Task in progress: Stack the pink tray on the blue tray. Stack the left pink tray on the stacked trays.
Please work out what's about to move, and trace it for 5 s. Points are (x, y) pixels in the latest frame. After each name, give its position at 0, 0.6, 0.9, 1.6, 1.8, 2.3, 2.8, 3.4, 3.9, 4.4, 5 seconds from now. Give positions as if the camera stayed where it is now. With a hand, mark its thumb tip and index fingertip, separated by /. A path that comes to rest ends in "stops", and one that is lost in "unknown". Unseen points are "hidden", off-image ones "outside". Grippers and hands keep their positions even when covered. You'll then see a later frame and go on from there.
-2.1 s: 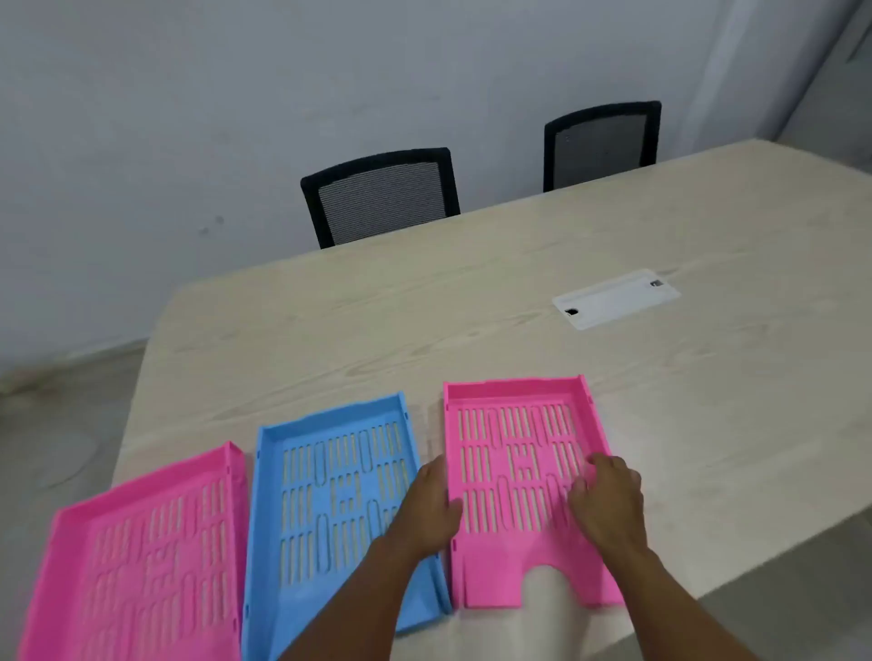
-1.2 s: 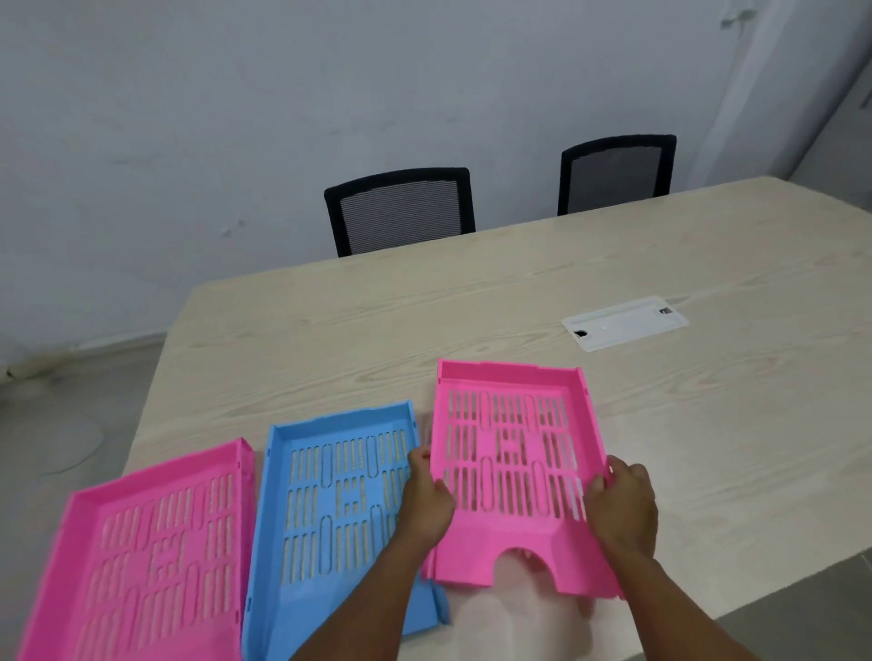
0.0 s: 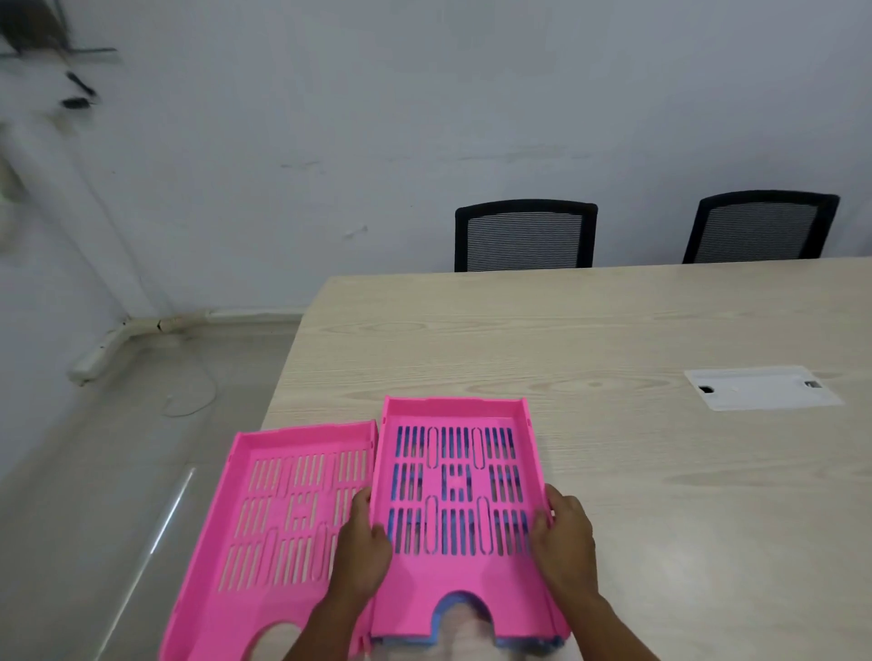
pink plastic tray: (458, 499) (470, 497) (465, 494) (471, 496) (466, 499) (469, 500) (506, 494) stops
blue plastic tray: (458, 515) (458, 515) (458, 515) (458, 515) (458, 515) (469, 515) (506, 509) stops
pink plastic tray: (296, 525) (296, 525) (296, 525) (296, 525) (296, 525) (296, 525) (296, 525) (296, 525) (296, 525) (291, 526) (284, 511)
left hand: (377, 531)/(373, 489) (390, 531)/(378, 490) (385, 523)/(377, 482) (390, 526)/(378, 486) (384, 529)/(374, 491) (405, 522)/(381, 485) (446, 521)/(427, 482) (414, 509)/(404, 477) (288, 526)/(283, 500) (217, 571)/(197, 538) (187, 576)/(199, 559)
right hand: (544, 508)/(536, 493) (562, 500)/(552, 482) (554, 498)/(547, 479) (559, 501)/(552, 483) (553, 503)/(548, 487) (556, 525)/(543, 516) (598, 519)/(587, 511) (560, 476)/(560, 453) (416, 477)/(419, 452) (358, 537)/(368, 509) (364, 506)/(359, 480)

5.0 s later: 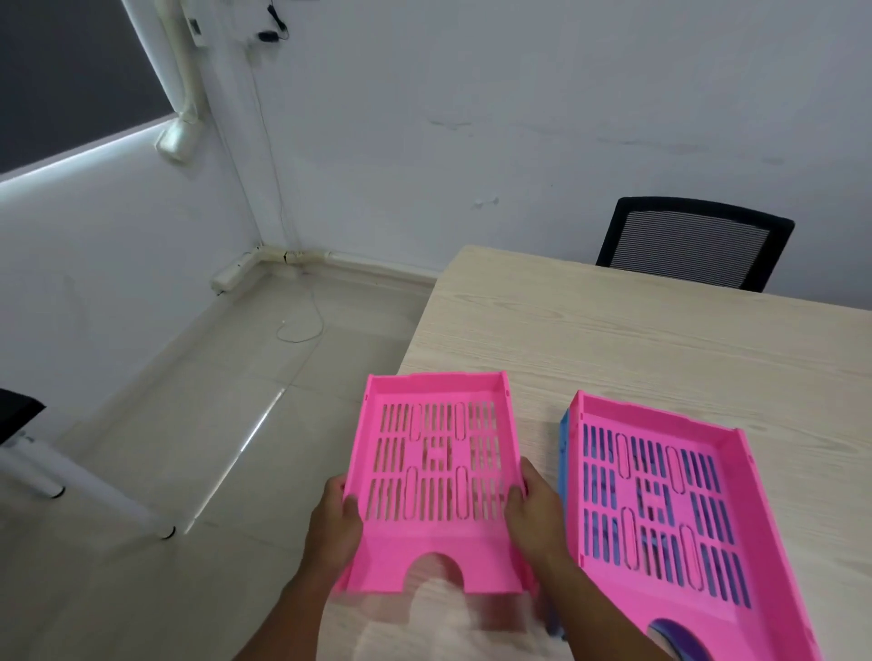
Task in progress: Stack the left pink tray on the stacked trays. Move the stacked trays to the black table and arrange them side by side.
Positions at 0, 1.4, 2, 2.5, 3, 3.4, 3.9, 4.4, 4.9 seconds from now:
pink plastic tray: (657, 518) (657, 518) (657, 518) (657, 518) (659, 516) (646, 516) (510, 513) (184, 624) outside
blue plastic tray: (647, 533) (647, 533) (647, 533) (647, 533) (650, 531) (638, 531) (509, 526) (204, 628) outside
pink plastic tray: (436, 467) (689, 502) (690, 497) (683, 499) (677, 495) (663, 496) (512, 494) (146, 623) outside
left hand: (347, 499)/(354, 486) (602, 511)/(611, 483) (608, 500)/(611, 473) (621, 482)/(583, 456) (631, 497)/(609, 481) (616, 510)/(594, 493) (454, 562)/(454, 532) outside outside
right hand: (515, 488)/(508, 460) (829, 565)/(810, 523) (826, 554)/(802, 511) (813, 532)/(799, 520) (795, 524)/(746, 531) (778, 522)/(739, 518) (613, 493)/(582, 473) (244, 582)/(245, 565) outside

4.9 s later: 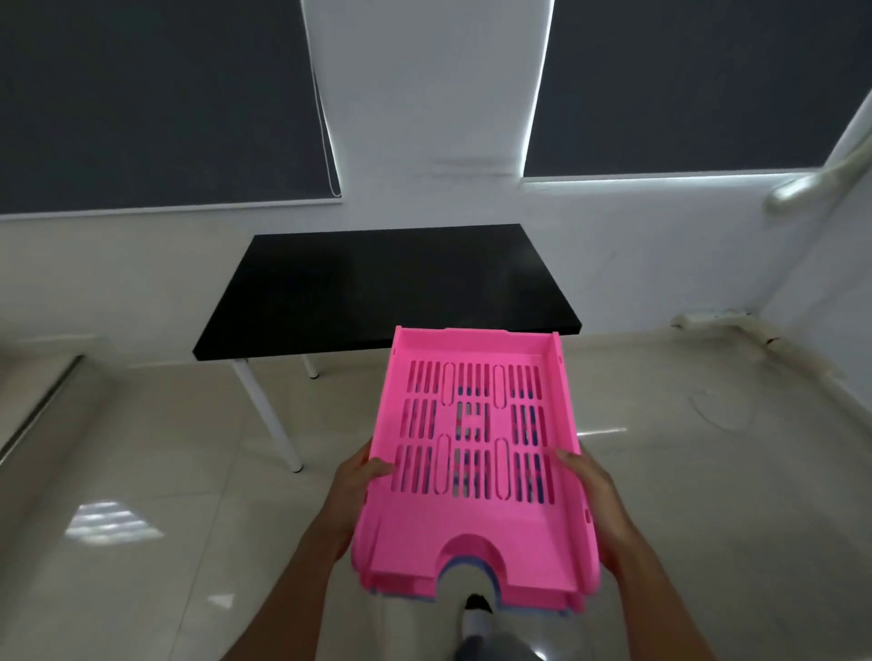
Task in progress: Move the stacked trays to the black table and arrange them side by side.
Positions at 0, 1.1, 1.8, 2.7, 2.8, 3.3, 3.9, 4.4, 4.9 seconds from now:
pink plastic tray: (471, 459) (396, 279) (397, 253) stops
blue plastic tray: (471, 473) (399, 295) (400, 271) stops
pink plastic tray: (471, 438) (399, 285) (399, 262) (407, 245) (415, 243) (460, 243) (494, 256) (489, 278) (490, 271)
left hand: (390, 472)/(406, 450) (350, 276)/(355, 268) (357, 247)/(360, 238) (366, 226)/(372, 213) (372, 222)/(379, 207) (417, 224)/(418, 207) (471, 229)/(466, 226) (473, 246)/(455, 245) (469, 231)/(459, 226)
right hand: (552, 455)/(538, 439) (428, 252)/(428, 257) (426, 222)/(425, 231) (439, 216)/(434, 207) (447, 215)/(443, 207) (495, 213)/(491, 206) (535, 223)/(529, 213) (530, 243)/(524, 245) (520, 229)/(519, 230)

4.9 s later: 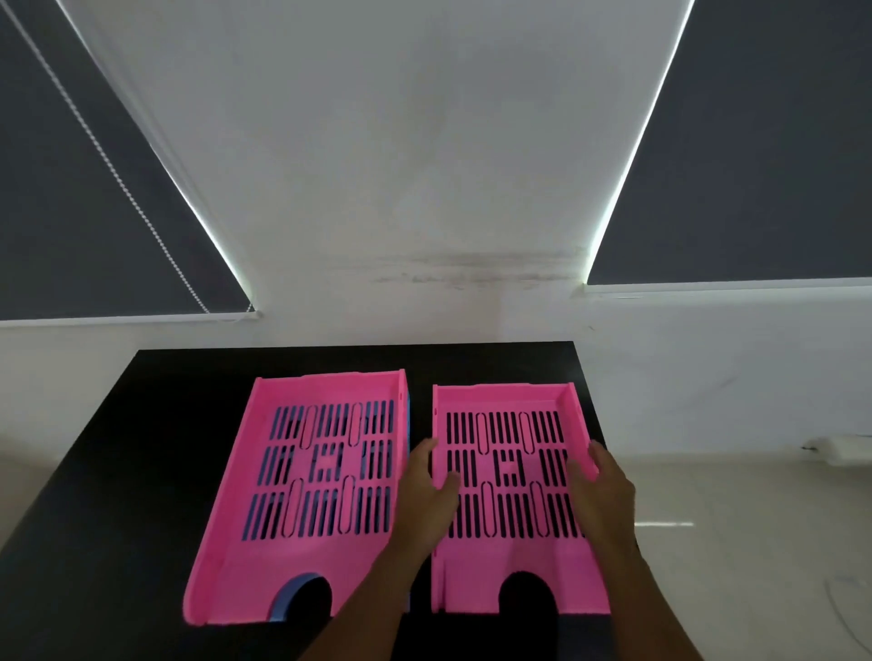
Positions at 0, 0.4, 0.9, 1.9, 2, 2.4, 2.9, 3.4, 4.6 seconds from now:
pink plastic tray: (323, 478) (323, 478) (329, 479) (235, 462) (212, 464) (204, 488) (228, 492) (231, 479) (231, 479)
left hand: (458, 473)/(441, 438) (351, 459)/(335, 421) (217, 502)/(198, 473) (69, 515)/(88, 509) (37, 520)/(58, 514) (18, 541)/(35, 540) (35, 539)/(55, 528) (99, 504)/(97, 474) (239, 517)/(229, 485)
right hand: (575, 462)/(573, 454) (472, 455)/(489, 435) (377, 494)/(386, 467) (237, 477)/(225, 476) (205, 478)/(192, 472) (186, 501)/(177, 484) (204, 510)/(195, 497) (264, 489)/(272, 470) (401, 512)/(409, 500)

